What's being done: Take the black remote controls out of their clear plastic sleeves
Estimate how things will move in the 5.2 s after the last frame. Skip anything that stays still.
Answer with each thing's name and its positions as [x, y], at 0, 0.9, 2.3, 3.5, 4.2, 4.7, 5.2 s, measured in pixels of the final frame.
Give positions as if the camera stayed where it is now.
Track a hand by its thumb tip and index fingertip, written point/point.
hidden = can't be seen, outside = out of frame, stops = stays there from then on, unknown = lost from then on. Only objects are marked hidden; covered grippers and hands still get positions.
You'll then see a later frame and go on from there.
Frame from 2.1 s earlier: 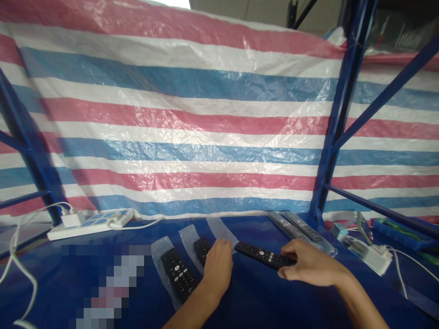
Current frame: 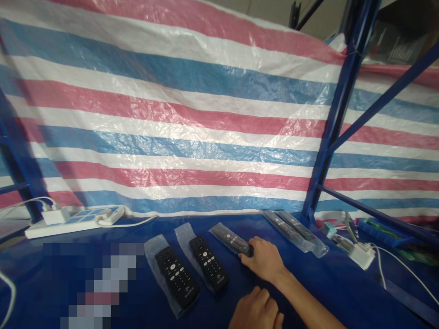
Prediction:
black remote control: [235, 242] [267, 232] stops
clear plastic sleeve: [230, 239] [267, 234] stops
black remote control: [209, 263] [209, 263] [235, 240] [233, 267] [226, 262] [225, 256] [222, 260]
clear plastic sleeve: [191, 249] [191, 249] [200, 249] [195, 236] [173, 237] [180, 231] [184, 243]
left hand: [274, 314]/[271, 314] [230, 295]/[232, 297] [219, 275]/[219, 277] [204, 257]/[210, 260] [199, 253]/[206, 249] [198, 248]/[203, 250] [212, 258]/[218, 260]
right hand: [242, 252]/[249, 251] [247, 240]/[253, 241] [245, 255]/[252, 257] [249, 281]/[259, 280] [245, 275]/[248, 274] [240, 271]/[246, 273] [237, 275]/[243, 275]

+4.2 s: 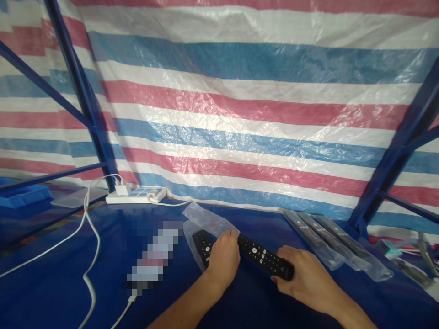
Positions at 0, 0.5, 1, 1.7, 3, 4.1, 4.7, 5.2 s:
black remote control: [265, 257] [263, 251] [259, 254] [254, 253] [249, 250] [295, 234] stops
clear plastic sleeve: [209, 221] [215, 217] [220, 229] [229, 228] [241, 241] [296, 237] stops
black remote control: [204, 247] [204, 247] [204, 247] [204, 247] [204, 247] [202, 261] [225, 251] [247, 244]
clear plastic sleeve: [193, 239] [193, 239] [193, 239] [193, 239] [193, 239] [190, 243] [205, 253] [216, 240]
left hand: [231, 241]/[237, 239] [230, 236]/[234, 239] [244, 249]/[249, 252] [244, 249]/[249, 255] outside/[281, 323] [215, 284]/[216, 285] [204, 286]/[210, 290] [212, 264]/[217, 269]
right hand: [279, 275]/[284, 274] [273, 269]/[281, 273] [270, 272]/[277, 274] [265, 277]/[266, 276] [252, 263]/[260, 261] [227, 265]/[236, 267] [245, 262]/[251, 264] [256, 259]/[265, 262]

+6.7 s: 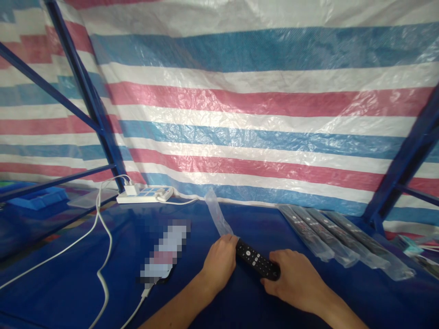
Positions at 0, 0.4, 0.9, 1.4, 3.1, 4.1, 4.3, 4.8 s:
black remote control: [257, 260] [255, 254] [244, 247] [242, 246] [285, 220] [290, 228] [290, 228] [286, 223]
clear plastic sleeve: [219, 215] [215, 218] [229, 226] [227, 227] [284, 220] [290, 229] [290, 229] [285, 222]
left hand: [232, 242]/[237, 247] [228, 238]/[232, 243] [245, 258]/[251, 263] [244, 250]/[249, 260] [287, 325]/[267, 319] outside/[268, 312] outside/[270, 313] outside/[273, 315]
right hand: [268, 277]/[274, 277] [267, 270]/[272, 272] [254, 263]/[259, 267] [257, 267]/[263, 271] [285, 228]/[292, 230] [263, 245]/[264, 249] [264, 242]/[265, 247] [289, 234]/[296, 239]

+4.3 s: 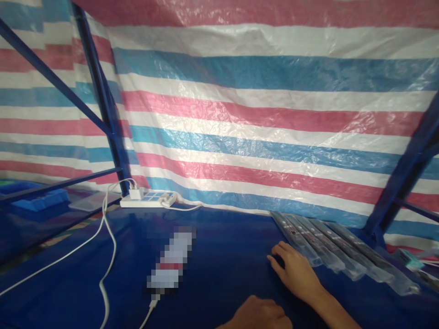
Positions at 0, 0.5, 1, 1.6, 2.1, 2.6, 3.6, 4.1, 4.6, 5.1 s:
black remote control: [296, 239] [292, 233] [282, 236] [249, 258] [256, 268] [259, 270] [256, 255] [254, 247] [256, 250] [259, 247]
clear plastic sleeve: [297, 239] [291, 232] [281, 234] [248, 257] [256, 268] [259, 270] [254, 249] [253, 239] [255, 235] [242, 187]
left hand: outside/[278, 328] outside outside/[278, 328] [232, 239]/[229, 232] [231, 228]/[231, 231] [226, 229]/[229, 228] [235, 202]/[235, 210] [242, 192]/[239, 200] [247, 188]/[245, 198] [234, 142]/[230, 152]
right hand: [271, 252]/[272, 257] [295, 244]/[302, 249] [285, 252]/[287, 265] [261, 289]/[268, 307] [259, 270]/[272, 287] [265, 260]/[278, 279] [273, 260]/[285, 272] [263, 283]/[270, 277] [256, 276]/[262, 273] [267, 271]/[272, 274]

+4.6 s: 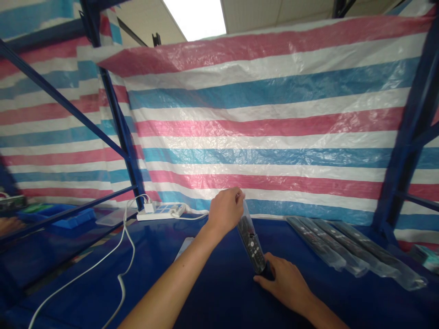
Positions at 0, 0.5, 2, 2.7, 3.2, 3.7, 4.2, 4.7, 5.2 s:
black remote control: [315, 241] [315, 241] [308, 236] [262, 256] [268, 268] [265, 264] [265, 248] [264, 247] [269, 245]
clear plastic sleeve: [317, 243] [317, 243] [306, 235] [261, 253] [267, 264] [267, 262] [273, 240] [283, 224] [252, 184]
black remote control: [254, 249] [260, 248] [229, 268] stops
clear plastic sleeve: [250, 235] [229, 192] [229, 254] [233, 253] stops
left hand: [241, 194]/[241, 203] [220, 158]/[219, 166] [217, 222]/[218, 222] [243, 233]/[241, 233] [238, 233]/[241, 233] [240, 228]/[242, 231] [253, 198]/[252, 202] [256, 183]/[253, 189] [232, 153]/[233, 159]
right hand: [259, 275]/[264, 273] [270, 271]/[275, 274] [315, 246]/[322, 253] [274, 284]/[281, 302] [270, 267]/[286, 284] [277, 258]/[292, 276] [276, 263]/[283, 269] [268, 274]/[269, 259] [276, 267]/[286, 269]

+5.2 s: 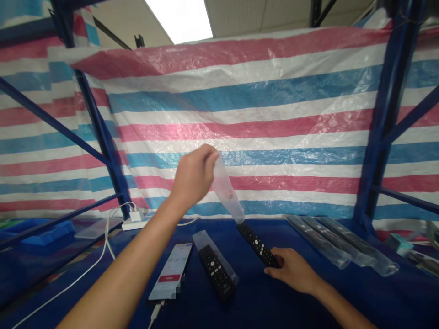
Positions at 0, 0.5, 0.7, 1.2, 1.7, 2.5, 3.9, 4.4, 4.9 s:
black remote control: [317, 239] [317, 239] [317, 239] [317, 239] [310, 234] [267, 253] [279, 262] [271, 248] [274, 244]
clear plastic sleeve: [318, 241] [318, 241] [318, 241] [318, 241] [309, 233] [265, 250] [279, 261] [269, 239] [248, 190]
black remote control: [259, 246] [261, 232] [247, 244] [238, 260] stops
clear plastic sleeve: [227, 189] [227, 255] [227, 251] [220, 243] [224, 237] stops
left hand: [215, 157]/[217, 163] [214, 225]/[217, 230] [212, 226]/[215, 230] [214, 222]/[215, 224] [222, 222]/[224, 224] [240, 232]/[241, 232] [245, 222]/[253, 220] [257, 192]/[258, 197] [239, 157]/[241, 163]
right hand: [266, 268]/[275, 268] [265, 251]/[276, 259] [256, 265]/[265, 269] [251, 254]/[262, 259] [319, 247]/[320, 254] [278, 274]/[286, 292] [285, 242]/[299, 262] [279, 276]/[286, 271] [285, 267]/[292, 270]

